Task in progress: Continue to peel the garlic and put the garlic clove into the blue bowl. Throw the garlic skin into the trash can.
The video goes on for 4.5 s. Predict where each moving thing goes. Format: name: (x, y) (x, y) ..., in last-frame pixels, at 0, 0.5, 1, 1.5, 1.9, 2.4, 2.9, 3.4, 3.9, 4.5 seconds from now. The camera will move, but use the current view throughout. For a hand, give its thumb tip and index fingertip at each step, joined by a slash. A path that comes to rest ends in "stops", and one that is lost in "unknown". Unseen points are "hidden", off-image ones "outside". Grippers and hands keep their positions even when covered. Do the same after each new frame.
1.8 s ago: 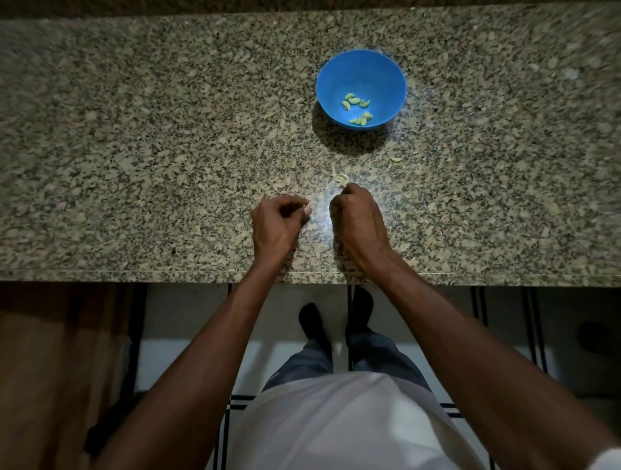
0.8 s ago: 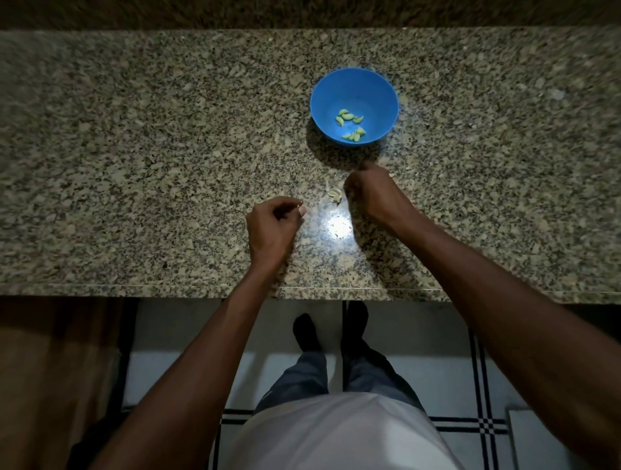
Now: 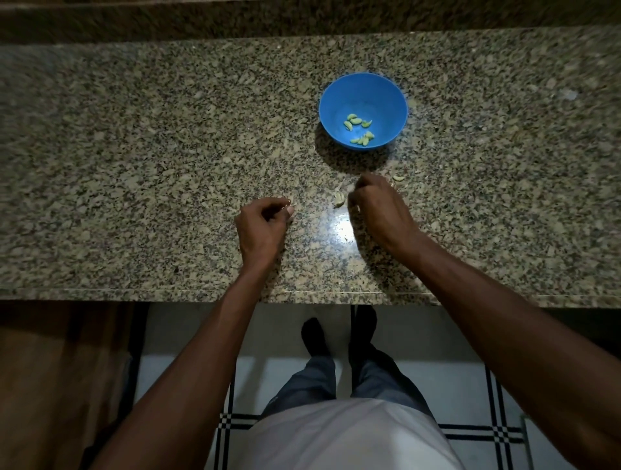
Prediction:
bits of garlic skin: (290, 207) (278, 207) (251, 250) outside outside outside outside outside hidden hidden
left hand: (291, 208)/(287, 202) (281, 209)/(275, 201) (244, 250)/(240, 243) outside outside outside outside outside outside outside
right hand: (360, 202)/(363, 203) (364, 235)/(357, 235) (266, 243)/(262, 240) (89, 433)/(81, 436) outside outside outside outside outside outside/(108, 465)

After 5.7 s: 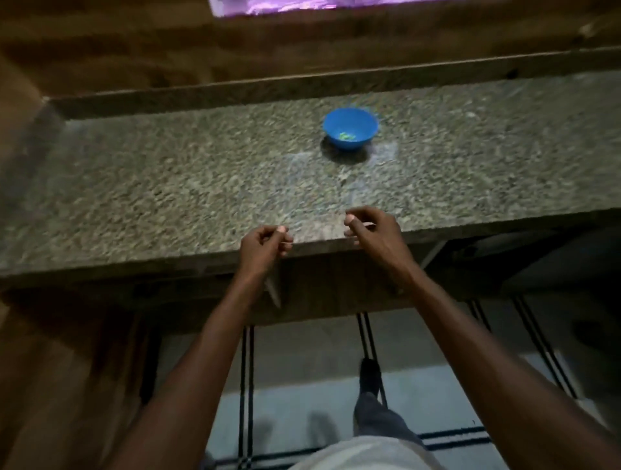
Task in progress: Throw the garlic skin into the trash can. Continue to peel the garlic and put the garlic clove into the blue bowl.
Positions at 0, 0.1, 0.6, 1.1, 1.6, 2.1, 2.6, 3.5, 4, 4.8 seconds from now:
peeled garlic clove: hidden hidden (387, 154) (379, 156) (355, 126) (362, 122) hidden hidden hidden hidden
small unpeeled garlic cluster: (343, 178) (343, 178) (343, 178) (343, 178) (344, 174) (344, 169) (351, 167) (339, 173) (334, 178) (332, 171)
garlic clove: hidden hidden hidden hidden hidden hidden hidden hidden (322, 181) (340, 175)
left hand: (282, 232)/(287, 235) (314, 214)/(319, 216) (338, 171)/(337, 173) (326, 156)/(328, 154) (356, 170)/(341, 169) (348, 171)/(343, 171) (352, 165)/(350, 167) (337, 173)/(338, 177) (321, 180)/(321, 180) (340, 172)/(337, 176)
right hand: (349, 216)/(345, 214) (379, 207)/(373, 206) (395, 168)/(390, 167) (384, 152)/(380, 155) (358, 125)/(355, 124) (361, 154)/(358, 154) (354, 169)/(352, 167) (341, 175)/(340, 172) (342, 176)/(334, 173) (341, 173)/(341, 178)

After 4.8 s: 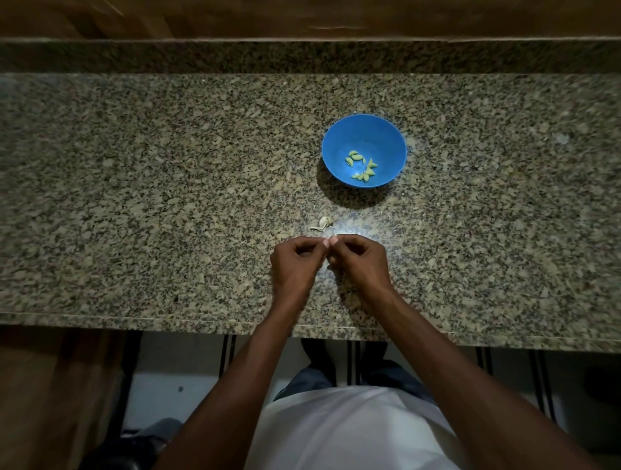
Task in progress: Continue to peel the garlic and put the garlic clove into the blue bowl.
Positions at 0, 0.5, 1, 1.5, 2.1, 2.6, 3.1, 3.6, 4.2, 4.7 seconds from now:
garlic clove: (329, 241) (345, 236) (349, 238) hidden hidden hidden (348, 237) (338, 242) stops
left hand: (329, 239)/(325, 240) (315, 254)/(323, 245) (322, 255)/(322, 251) (323, 251)/(319, 244) (323, 254)/(320, 245) (322, 255)/(320, 246) (317, 246)/(322, 243) (331, 242)/(335, 239) (333, 241)/(332, 242) (333, 237)/(337, 242)
right hand: (332, 238)/(331, 243) (347, 236)/(345, 239) (359, 239)/(353, 239) (355, 239)/(356, 240) (356, 236)/(356, 243) (350, 233)/(351, 237) (352, 243)/(351, 239) (343, 248)/(339, 241) (338, 245)/(338, 236) (339, 245)/(338, 238)

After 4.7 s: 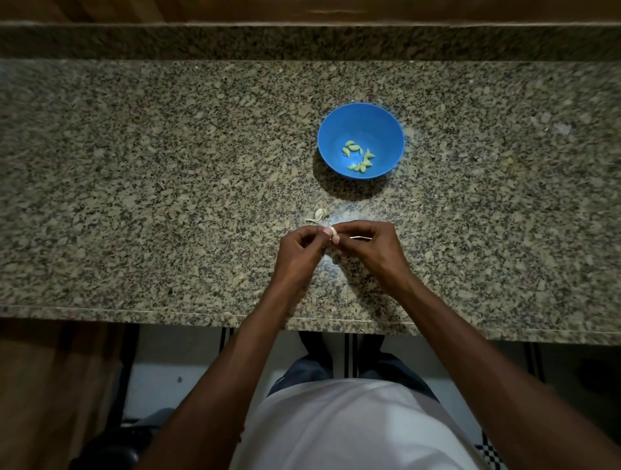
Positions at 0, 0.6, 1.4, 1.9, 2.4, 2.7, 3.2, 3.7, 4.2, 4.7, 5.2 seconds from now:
garlic clove: (332, 232) (336, 233) (337, 238) (334, 239) (329, 243) (325, 238) (327, 245) stops
left hand: (329, 229)/(333, 234) (330, 231)/(333, 240) (330, 237)/(327, 238) (328, 238)/(328, 239) (324, 244)/(325, 245) (318, 243)/(322, 244) (320, 247)/(326, 247) (319, 256)/(327, 253) (321, 245)/(323, 247) (332, 251)/(331, 244) (324, 250)/(326, 247)
right hand: (334, 238)/(334, 230) (340, 237)/(336, 231) (341, 243)/(335, 238) (338, 241)/(337, 237) (335, 242)/(334, 241) (331, 238)/(330, 236) (334, 246)/(331, 242) (334, 251)/(331, 246) (338, 250)/(331, 243) (335, 251)/(335, 247) (328, 252)/(330, 245)

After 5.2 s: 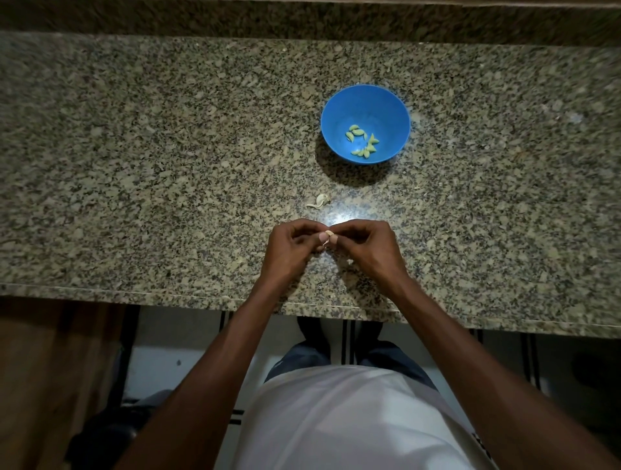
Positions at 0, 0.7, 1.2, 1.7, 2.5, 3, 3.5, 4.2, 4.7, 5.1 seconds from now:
left hand: (325, 236)/(326, 233) (327, 234)/(328, 232) (322, 235)/(323, 234) (308, 247)/(314, 239) (318, 234)/(323, 233) (325, 247)/(322, 240) (322, 241)/(325, 235) (317, 243)/(324, 239) (327, 239)/(330, 237) (325, 242)/(329, 244)
right hand: (329, 237)/(331, 231) (329, 234)/(331, 235) (331, 236)/(331, 233) (338, 236)/(331, 234) (333, 239)/(330, 238) (331, 241)/(332, 245) (334, 246)/(330, 249) (331, 250)/(327, 254) (342, 234)/(337, 239) (345, 245)/(338, 242)

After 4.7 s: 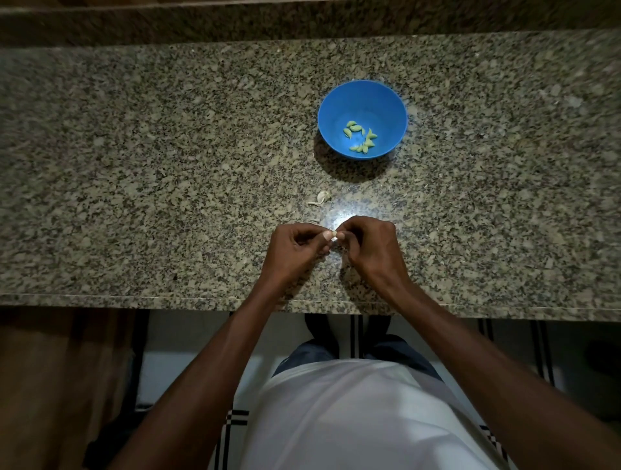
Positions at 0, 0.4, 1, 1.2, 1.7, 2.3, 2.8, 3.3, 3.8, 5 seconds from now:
garlic clove: (334, 235) (334, 238) (337, 239) (333, 240) (332, 227) (338, 231) (380, 202) stops
left hand: (330, 235)/(332, 234) (327, 238)/(331, 240) (339, 242)/(334, 240) (330, 243)/(330, 241) (326, 228)/(327, 229) (318, 230)/(316, 231) (303, 239)/(290, 234) (271, 203)/(275, 193) (278, 230)/(286, 222) (310, 249)/(318, 237)
right hand: (345, 230)/(339, 235) (348, 241)/(341, 238) (343, 234)/(339, 241) (342, 233)/(335, 238) (330, 231)/(330, 223) (341, 236)/(339, 228) (391, 202)/(383, 205) (322, 228)/(317, 230) (335, 248)/(324, 243) (346, 236)/(334, 228)

